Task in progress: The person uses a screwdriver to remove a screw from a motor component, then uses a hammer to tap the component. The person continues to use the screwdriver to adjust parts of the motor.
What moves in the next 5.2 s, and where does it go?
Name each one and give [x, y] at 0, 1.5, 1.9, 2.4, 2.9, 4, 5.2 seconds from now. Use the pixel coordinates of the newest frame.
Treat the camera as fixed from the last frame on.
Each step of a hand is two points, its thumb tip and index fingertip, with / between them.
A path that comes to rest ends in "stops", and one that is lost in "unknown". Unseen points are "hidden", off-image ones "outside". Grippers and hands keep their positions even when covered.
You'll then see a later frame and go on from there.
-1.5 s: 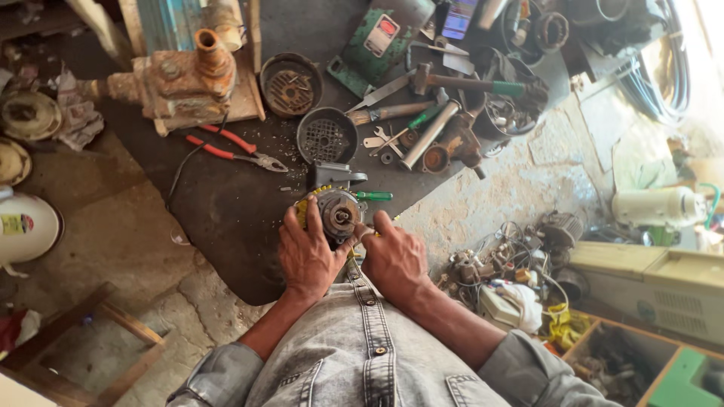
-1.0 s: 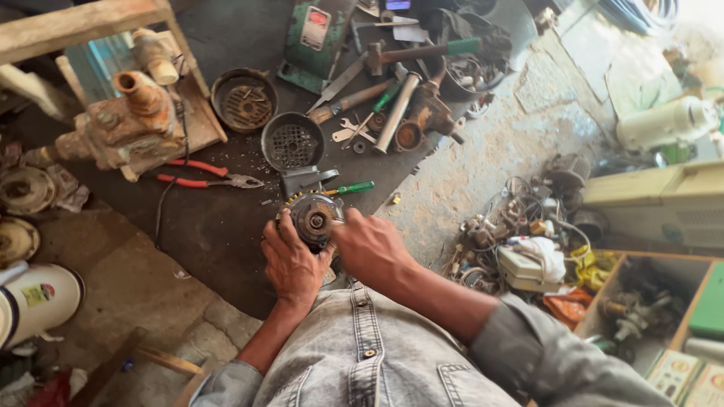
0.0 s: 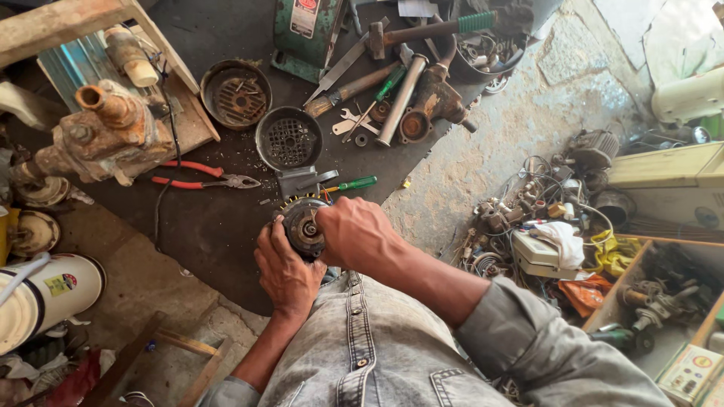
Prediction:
yellow-handled screwdriver: [320, 210] [336, 250] [330, 236] [327, 245] [329, 246] [330, 227] [334, 214]
left hand: [330, 253]/[282, 219] [335, 250]/[285, 218] [333, 253]/[283, 216] [339, 245]/[281, 221] [339, 236]/[282, 222] [339, 233]/[282, 218] [345, 233]/[287, 207]
right hand: [334, 248]/[339, 237] [340, 270]/[334, 246] [352, 252]/[352, 252] [343, 261]/[336, 255] [339, 271]/[328, 239] [346, 236]/[340, 230] [347, 212]/[331, 210]

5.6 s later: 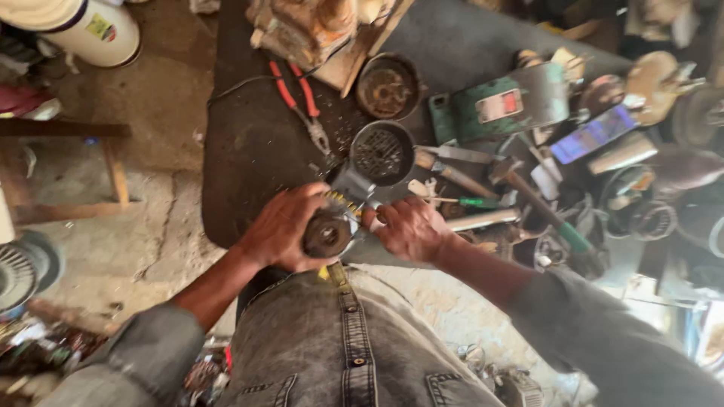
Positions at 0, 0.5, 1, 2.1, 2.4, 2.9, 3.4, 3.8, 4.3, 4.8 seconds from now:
yellow-handled screwdriver: [364, 217] [357, 217] [344, 215] [323, 189] [317, 181] [396, 221] [344, 208] [366, 223] [399, 255] [347, 261]
left hand: [335, 263]/[327, 202] [335, 256]/[326, 196] [341, 258]/[332, 199] [330, 254]/[325, 226] [333, 252]/[328, 229] [316, 256]/[300, 211] [319, 252]/[311, 215] [324, 254]/[319, 215] [319, 256]/[315, 217] [321, 265]/[308, 229]
right hand: [378, 236]/[365, 217] [378, 224]/[387, 229] [376, 230]/[377, 222] [349, 217]/[357, 219] [347, 206]/[334, 204] [384, 228]/[381, 215] [352, 213]/[350, 206] [361, 223]/[367, 217] [389, 253]/[388, 245] [340, 262]/[342, 258]

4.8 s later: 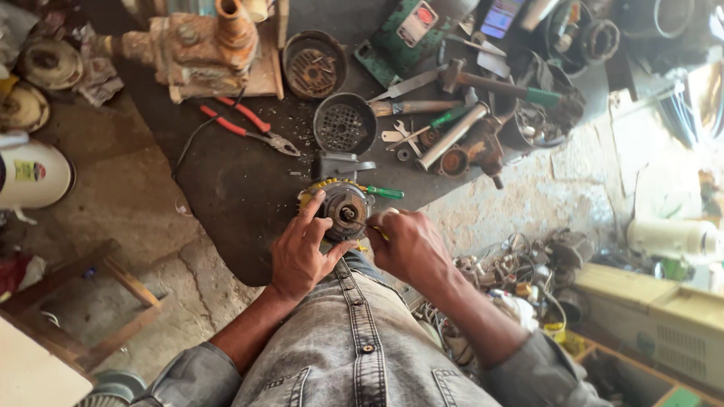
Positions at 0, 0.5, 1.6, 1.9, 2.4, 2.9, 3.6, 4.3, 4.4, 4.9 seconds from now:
yellow-handled screwdriver: [374, 227] [367, 226] [365, 213] [397, 209] [370, 215] [359, 222] [352, 234] [369, 240] [365, 233] [369, 222]
left hand: [355, 243]/[327, 222] [362, 229]/[330, 200] [354, 235]/[321, 192] [359, 238]/[326, 201] [358, 239]/[323, 205] [358, 238]/[326, 214] stops
right hand: [369, 232]/[369, 228] [365, 249]/[362, 227] [376, 216]/[377, 213] [392, 217]/[389, 205] [369, 222]/[379, 219] [370, 231]/[373, 234] [363, 257]/[357, 242] [371, 250]/[370, 237] [366, 241]/[367, 231] [359, 227]/[362, 223]

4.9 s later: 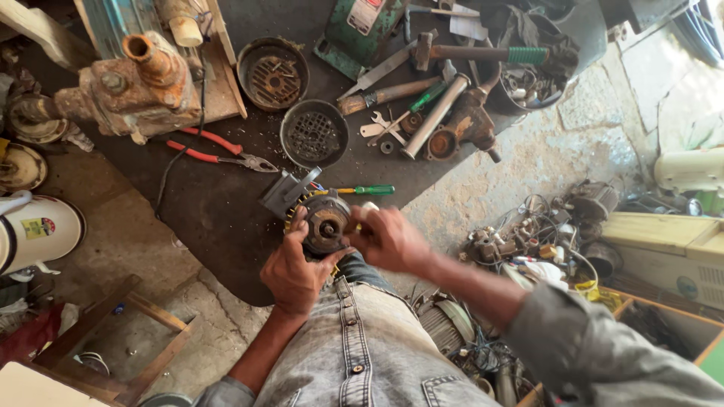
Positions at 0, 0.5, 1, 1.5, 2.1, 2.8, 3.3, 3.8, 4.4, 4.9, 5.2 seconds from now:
yellow-handled screwdriver: [355, 230] [349, 254] [418, 207] [430, 213] [465, 231] [462, 219] [459, 209] [382, 212] [352, 205] [313, 207] [311, 217]
left hand: [345, 243]/[305, 229] [339, 249]/[306, 224] [323, 265]/[287, 227] [272, 303]/[234, 296] [308, 340]/[287, 347] [321, 332]/[302, 338] [323, 351]/[302, 358] [346, 272]/[272, 262] [357, 237]/[283, 217] stops
right hand: [345, 236]/[348, 231] [352, 259]/[357, 255] [419, 209]/[421, 196] [432, 221]/[429, 210] [467, 233]/[465, 220] unknown

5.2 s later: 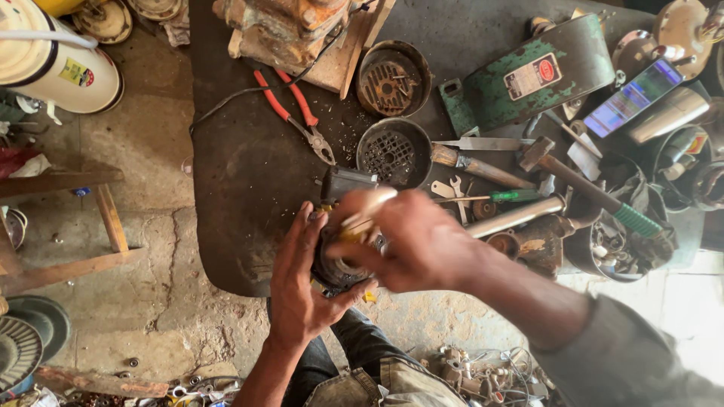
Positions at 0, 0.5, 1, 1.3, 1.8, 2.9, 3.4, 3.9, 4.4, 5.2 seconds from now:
yellow-handled screwdriver: [354, 233] [391, 287] [376, 300] [382, 294] [374, 301] [357, 305] [356, 300] [388, 303] [378, 286] [371, 276]
left hand: [372, 283]/[319, 212] [371, 287]/[322, 217] [367, 287]/[319, 219] [367, 286]/[319, 219] [370, 287]/[320, 219] [354, 278]/[322, 220] [348, 274]/[321, 221] [371, 291]/[320, 222] [372, 290]/[316, 229] [336, 310]/[345, 226]
right hand: [344, 253]/[343, 227] [374, 302]/[392, 288] [365, 310]/[386, 301] [368, 304]/[378, 298] [351, 299]/[364, 298] [343, 296]/[355, 301] [335, 302]/[349, 296] [369, 293]/[381, 288] [368, 288]/[393, 288] [383, 301]/[389, 303]

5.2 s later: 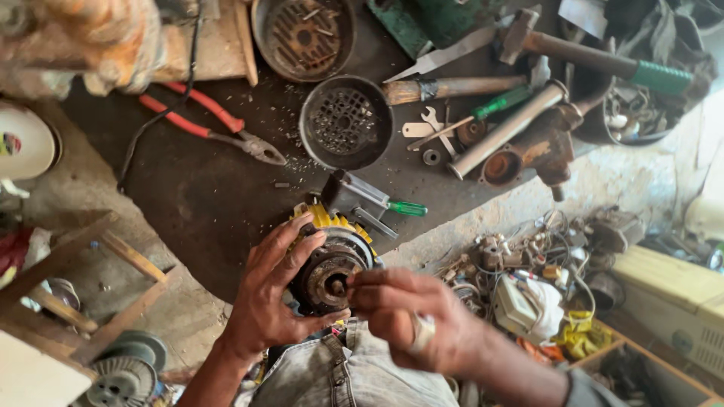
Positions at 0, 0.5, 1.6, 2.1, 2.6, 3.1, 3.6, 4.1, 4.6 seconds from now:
yellow-handled screwdriver: [360, 292] [379, 335] [361, 299] [354, 311] [382, 310] [371, 300] [364, 277] [394, 273] [484, 255]
left hand: [346, 314]/[318, 234] [342, 317]/[322, 231] [335, 313]/[334, 229] [349, 301]/[312, 235] [334, 313]/[347, 227] [331, 319]/[358, 229] [331, 313]/[355, 226] [374, 283]/[289, 261] [378, 286]/[278, 272]
right hand: [382, 311]/[387, 320] [365, 327]/[374, 335] [369, 307]/[361, 297] [369, 320]/[365, 335] [360, 311]/[382, 323] [368, 317]/[374, 309] [379, 297]/[367, 290] [370, 277]/[388, 260] [480, 251]/[485, 242]

